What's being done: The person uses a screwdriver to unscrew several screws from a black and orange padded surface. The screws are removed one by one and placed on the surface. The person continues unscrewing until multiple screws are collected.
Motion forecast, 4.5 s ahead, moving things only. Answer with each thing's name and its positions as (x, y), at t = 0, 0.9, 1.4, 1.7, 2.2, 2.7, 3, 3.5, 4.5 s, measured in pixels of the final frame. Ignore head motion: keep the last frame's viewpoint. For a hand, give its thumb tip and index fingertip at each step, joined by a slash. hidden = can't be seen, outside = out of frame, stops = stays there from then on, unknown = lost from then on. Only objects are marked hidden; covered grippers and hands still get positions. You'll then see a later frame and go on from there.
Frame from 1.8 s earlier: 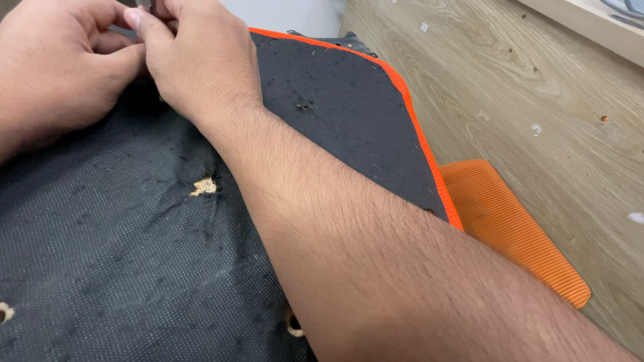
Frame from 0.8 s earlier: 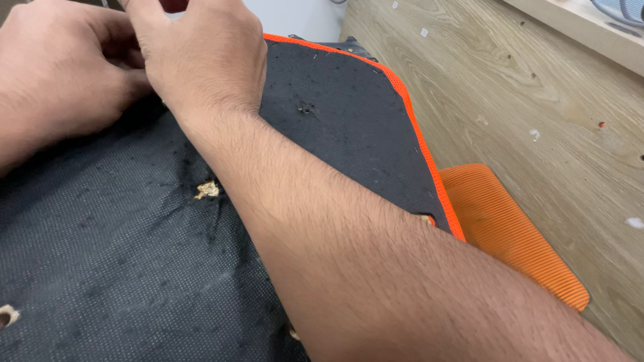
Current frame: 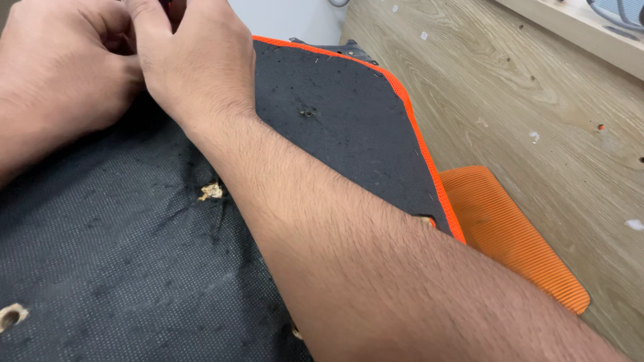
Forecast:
red and black screwdriver: (166, 4) outside outside outside outside outside outside outside outside
left hand: (168, 58)/(160, 50) (156, 47)/(154, 47) (159, 45)/(153, 49) (152, 46)/(162, 39) (152, 49)/(159, 49) (148, 53)/(161, 54) (149, 57)/(155, 43) (147, 64)/(140, 70) (142, 42)/(139, 46)
right hand: outside/(159, 13) outside outside outside outside outside outside outside/(155, 7) (132, 6)/(152, 18)

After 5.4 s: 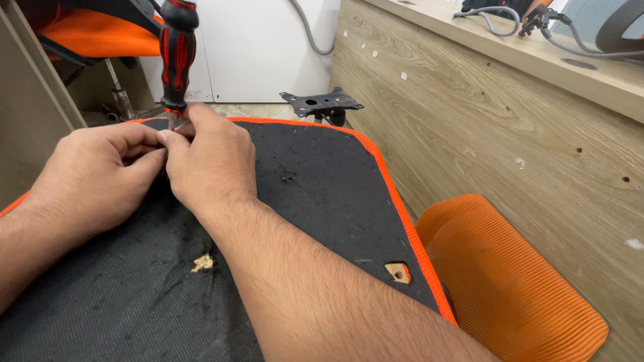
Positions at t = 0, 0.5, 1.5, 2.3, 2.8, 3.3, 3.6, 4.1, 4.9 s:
red and black screwdriver: (174, 95) (173, 103) (154, 105) (303, 118) (315, 121) (321, 121) (321, 122) stops
left hand: (160, 153)/(166, 145) (163, 154)/(164, 152) (164, 171)/(165, 148) (181, 169)/(166, 172) (175, 178)/(159, 186) (178, 176)/(160, 182) (181, 174)/(153, 181) (180, 176)/(164, 180) (167, 180)/(147, 188)
right hand: (165, 132)/(178, 127) (161, 137)/(182, 116) (151, 130)/(165, 141) (269, 118)/(274, 124) (285, 117)/(287, 124) (293, 115)/(295, 122) (292, 115)/(293, 123) (289, 117)/(287, 124) (287, 116)/(287, 122)

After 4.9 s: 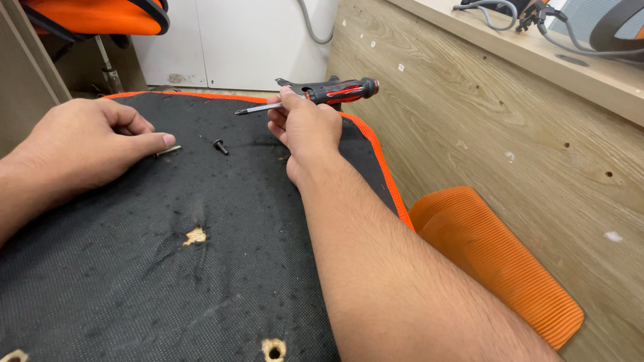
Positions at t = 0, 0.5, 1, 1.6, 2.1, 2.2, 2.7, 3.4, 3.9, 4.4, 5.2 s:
long brass-coloured screw: (168, 151) (172, 148) (169, 150) (171, 158) (173, 164) (173, 164) (181, 160) (185, 155) stops
left hand: (160, 148)/(139, 155) (170, 145)/(158, 145) (159, 153)/(161, 149) (170, 159)/(163, 150) (169, 153)/(141, 156) (172, 153)/(140, 158) (178, 153)/(145, 157) (169, 152)/(163, 147) (167, 152)/(142, 153) (167, 149)/(169, 149) (167, 148)/(139, 154)

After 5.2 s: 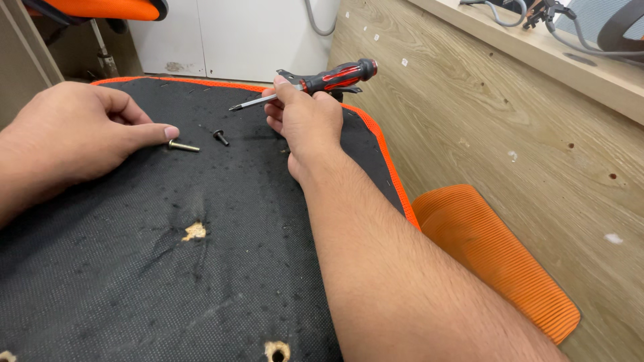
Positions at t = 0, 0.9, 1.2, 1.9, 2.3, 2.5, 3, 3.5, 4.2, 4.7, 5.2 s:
long brass-coloured screw: (184, 146) (184, 146) (184, 146) (184, 146) (184, 146) (184, 146) (193, 142) (207, 132) stops
left hand: (163, 140)/(133, 146) (169, 141)/(156, 119) (162, 139)/(163, 114) (163, 140)/(151, 116) (172, 133)/(153, 133) (162, 141)/(157, 139) (160, 135)/(139, 142) (160, 142)/(148, 135) (156, 133)/(134, 141) (160, 138)/(139, 138) (167, 138)/(145, 129)
right hand: (280, 78)/(281, 89) (277, 78)/(278, 90) (275, 79)/(276, 91) (274, 78)/(275, 92) (274, 84)/(274, 93) (271, 87)/(271, 92) (271, 88)/(270, 93) (271, 88)/(268, 92) (267, 85)/(267, 95) stops

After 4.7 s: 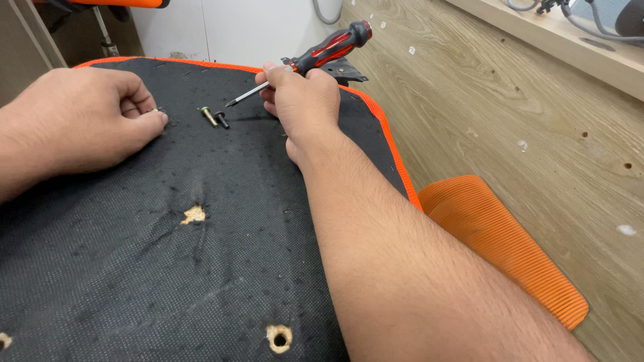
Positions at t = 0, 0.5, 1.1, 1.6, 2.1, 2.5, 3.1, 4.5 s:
red and black screwdriver: (302, 64) (302, 64) (302, 63) (304, 61) (376, 56) (365, 81) (294, 50) (254, 39)
small shiny metal fastener: (159, 110) (154, 108) (147, 103) (145, 101) (135, 87) (223, 101) (241, 121) (245, 124)
left hand: (158, 122)/(136, 123) (165, 122)/(142, 113) (153, 118)/(129, 108) (154, 116)/(136, 108) (149, 99)/(139, 92) (228, 119)/(224, 99) (232, 125)/(234, 115) (233, 124)/(236, 114)
right hand: (268, 68)/(269, 77) (266, 67)/(268, 77) (267, 66)/(269, 77) (271, 59)/(270, 71) (344, 57)/(349, 55) (335, 71)/(335, 84) (260, 56)/(277, 61) (230, 81)/(251, 86)

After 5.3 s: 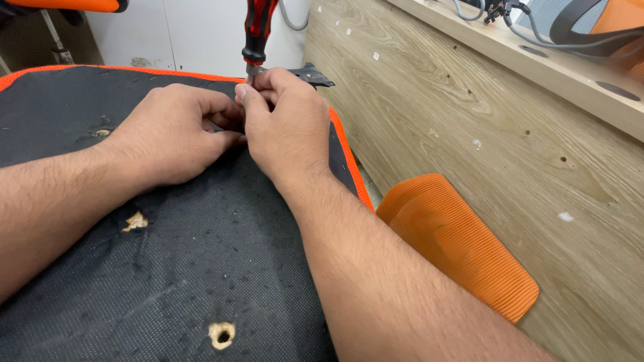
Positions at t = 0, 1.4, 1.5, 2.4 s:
red and black screwdriver: (255, 47) (263, 58) (266, 55) (255, 56)
right hand: (238, 85)/(247, 89) (238, 97)/(259, 104) stops

